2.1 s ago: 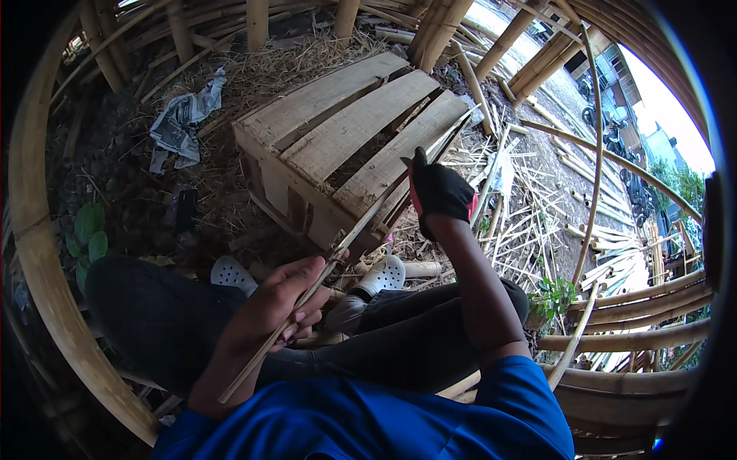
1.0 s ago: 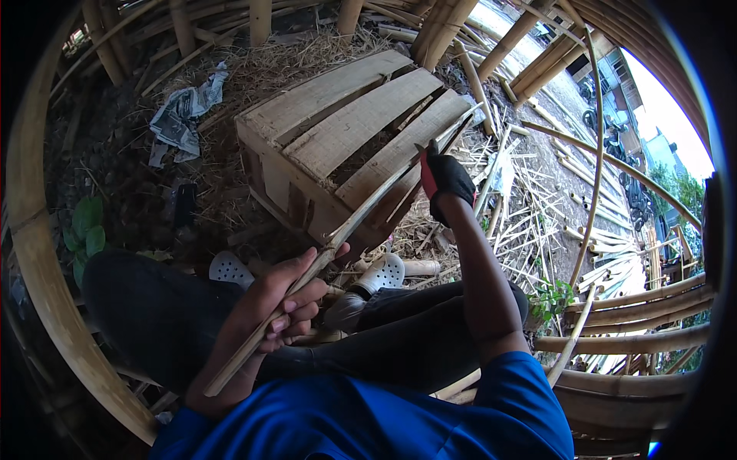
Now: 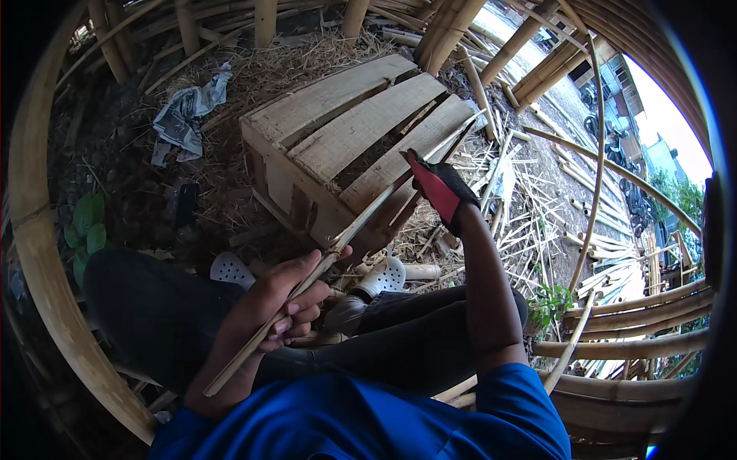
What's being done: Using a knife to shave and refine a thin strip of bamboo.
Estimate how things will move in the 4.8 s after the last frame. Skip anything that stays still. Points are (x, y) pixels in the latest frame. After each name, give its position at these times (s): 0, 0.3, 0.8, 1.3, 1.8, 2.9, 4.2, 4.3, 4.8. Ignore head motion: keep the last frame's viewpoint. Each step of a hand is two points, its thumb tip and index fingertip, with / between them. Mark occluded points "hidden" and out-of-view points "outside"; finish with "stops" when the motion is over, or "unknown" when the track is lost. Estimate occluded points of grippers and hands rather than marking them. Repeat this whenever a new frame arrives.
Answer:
thin bamboo strip: (364, 216) (363, 216) (366, 215) (361, 218) (357, 208) (336, 173) (357, 209) stops
small knife: (411, 162) (418, 169) (416, 166) (413, 167) (410, 164) (423, 157) (421, 137) stops
left hand: (313, 248)/(348, 253) (312, 246)/(346, 251) (308, 247)/(341, 249) (307, 247)/(342, 250) (294, 242)/(333, 242) (288, 221)/(320, 218) (319, 243)/(337, 238) (323, 249)/(333, 238) (327, 250)/(325, 234)
right hand: (416, 157)/(423, 183) (418, 179)/(415, 185) (414, 166)/(416, 185) (412, 159)/(416, 191) (410, 170)/(413, 188) (430, 166)/(437, 173) (427, 142)/(430, 145) stops

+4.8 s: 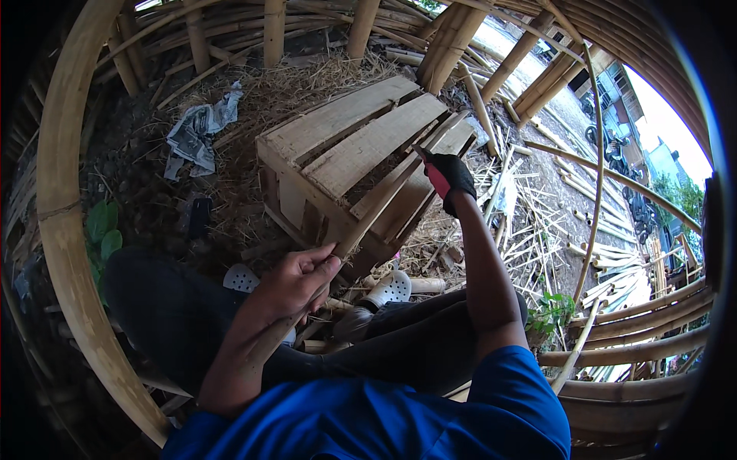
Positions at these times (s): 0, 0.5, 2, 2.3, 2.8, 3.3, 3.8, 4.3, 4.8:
thin bamboo strip: (366, 220) (367, 222) (373, 221) (371, 227) (370, 222) (367, 225) (379, 224) (387, 229) (364, 245)
small knife: (424, 156) (426, 163) (370, 228) (354, 241) (351, 236) (444, 218) (502, 188) (434, 177) (370, 198)
left hand: (339, 257)/(336, 244) (338, 259)/(333, 244) (340, 258)/(351, 262) (344, 260)/(354, 259) (342, 257)/(350, 263) (343, 255)/(359, 256) (343, 258)/(363, 259) (326, 256)/(361, 261) (329, 258)/(362, 270)
right hand: (425, 156)/(431, 164) (424, 165)/(427, 181) (369, 234)/(361, 226) (356, 246)/(363, 263) (363, 232)/(351, 257) (451, 218)/(452, 232) (501, 181)/(508, 203) (427, 183)/(433, 180) (384, 204)/(383, 209)

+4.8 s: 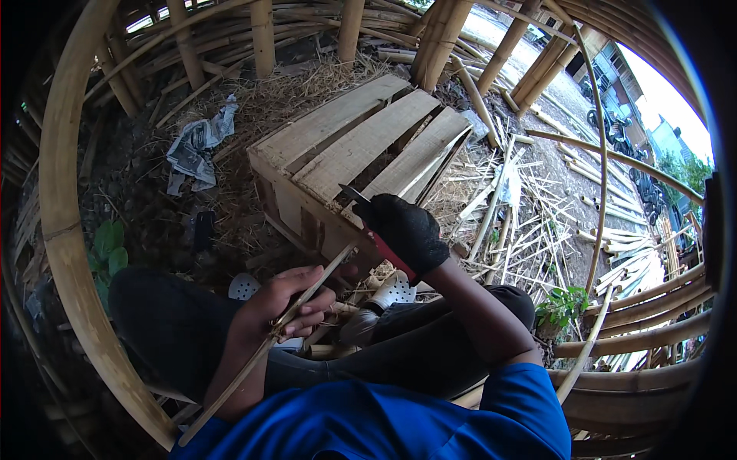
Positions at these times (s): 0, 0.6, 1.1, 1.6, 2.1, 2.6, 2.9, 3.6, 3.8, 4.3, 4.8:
thin bamboo strip: (351, 246) (352, 241) (352, 245) (350, 246) (352, 245) (348, 245) (339, 255) (342, 253) (341, 255) (339, 250) (351, 253)
small knife: (358, 199) (415, 167) (416, 175) (382, 199) (419, 174) (385, 200) (352, 235) (364, 219) (356, 227) (366, 206) (382, 203)
left hand: (316, 261)/(353, 272) (319, 256)/(342, 251) (321, 263)/(341, 254) (315, 263)/(337, 254) (322, 259)/(347, 253) (310, 262)/(336, 255) (310, 262)/(333, 256) (311, 267)/(339, 256) (311, 265)/(336, 255) (307, 260)/(339, 263) (312, 263)/(344, 266)
right hand: (372, 203)/(372, 209) (414, 167)/(421, 183) (410, 170)/(418, 192) (378, 201)/(386, 223) (413, 170)/(418, 197) (381, 197)/(391, 228) (354, 241)/(349, 234) (361, 231)/(373, 245) (352, 232)/(369, 255) (369, 215)/(366, 223) (363, 198)/(374, 231)

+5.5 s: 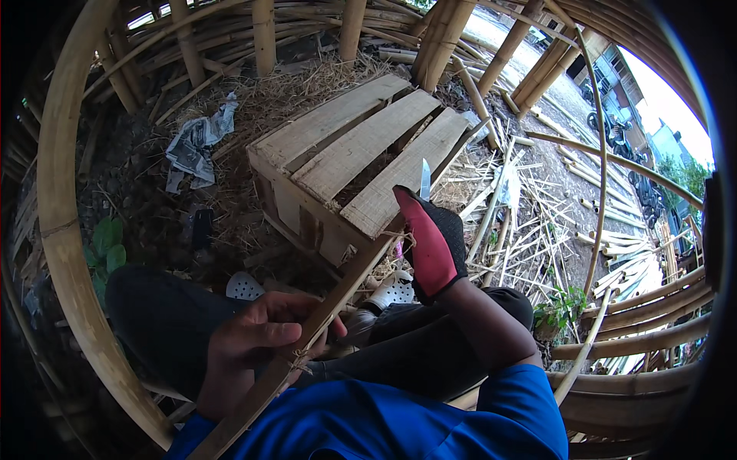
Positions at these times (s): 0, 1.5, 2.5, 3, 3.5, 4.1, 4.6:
thin bamboo strip: (371, 259) (362, 229) (358, 230) (359, 230) (355, 233) (352, 243) (355, 246)
small knife: (425, 190) (392, 192) (384, 194) (405, 190) (369, 217) (362, 229) (359, 218)
left hand: (287, 316)/(342, 316) (302, 262)/(333, 269) (300, 261)/(331, 267) (300, 261)/(327, 272) (308, 262)/(320, 282) (310, 263)/(316, 285) (314, 263)/(324, 282)
right hand: (400, 195)/(395, 196) (392, 188)/(401, 216) (391, 185)/(402, 226) (396, 203)/(407, 217) (379, 218)/(384, 228) (369, 225)/(379, 243) (358, 235)/(354, 225)

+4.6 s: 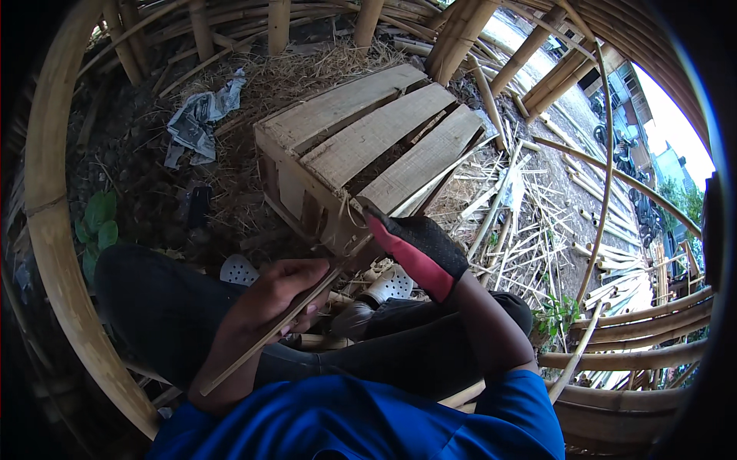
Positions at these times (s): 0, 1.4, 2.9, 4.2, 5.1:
thin bamboo strip: (366, 242) (415, 254) (388, 231) stops
small knife: (371, 210) (426, 263) (445, 233) (478, 207) (405, 204)
left hand: (320, 256)/(330, 278) (347, 291)/(373, 284) (336, 276)/(345, 262) (331, 260)/(354, 258) (329, 258)/(353, 260)
right hand: (370, 229)/(363, 218) (389, 280)/(363, 279) (446, 237)/(473, 242) (472, 206)/(484, 212) (412, 211)/(420, 236)

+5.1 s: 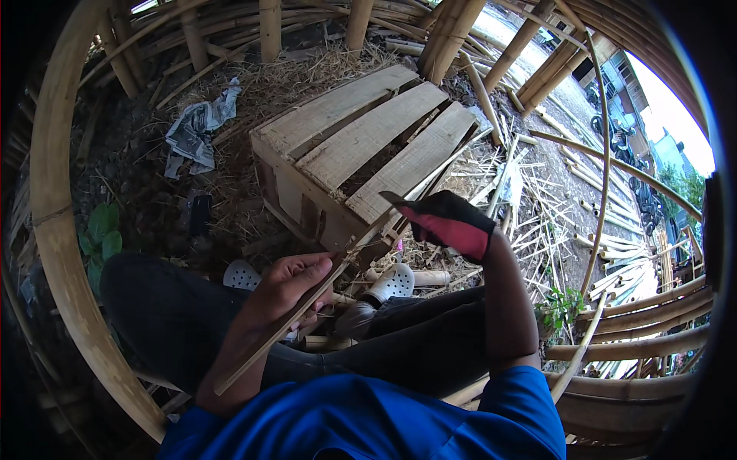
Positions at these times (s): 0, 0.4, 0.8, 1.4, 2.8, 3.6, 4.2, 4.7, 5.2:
thin bamboo strip: (378, 225) (376, 227) (382, 230) (400, 241) (346, 184) (272, 104) (282, 96) stops
small knife: (397, 201) (360, 237) (359, 231) (400, 272) (338, 176) (282, 88) (289, 86) stops
black smartphone: (200, 215) (200, 215) (200, 215) (200, 215) (200, 215) (198, 211) (192, 203) (215, 166) (222, 172)
left hand: (325, 256)/(349, 258) (323, 252)/(342, 265) (339, 267)/(342, 290) (331, 271)/(366, 272) (289, 226)/(313, 235) (210, 213)/(200, 209) (207, 207)/(189, 200) (204, 164)/(225, 156) (206, 171)/(234, 153)
right hand: (403, 207)/(414, 231) (384, 236)/(354, 225) (361, 247)/(342, 214) (400, 251)/(368, 281) (352, 173)/(346, 153) (282, 91)/(301, 91) (288, 91)/(304, 97) stops

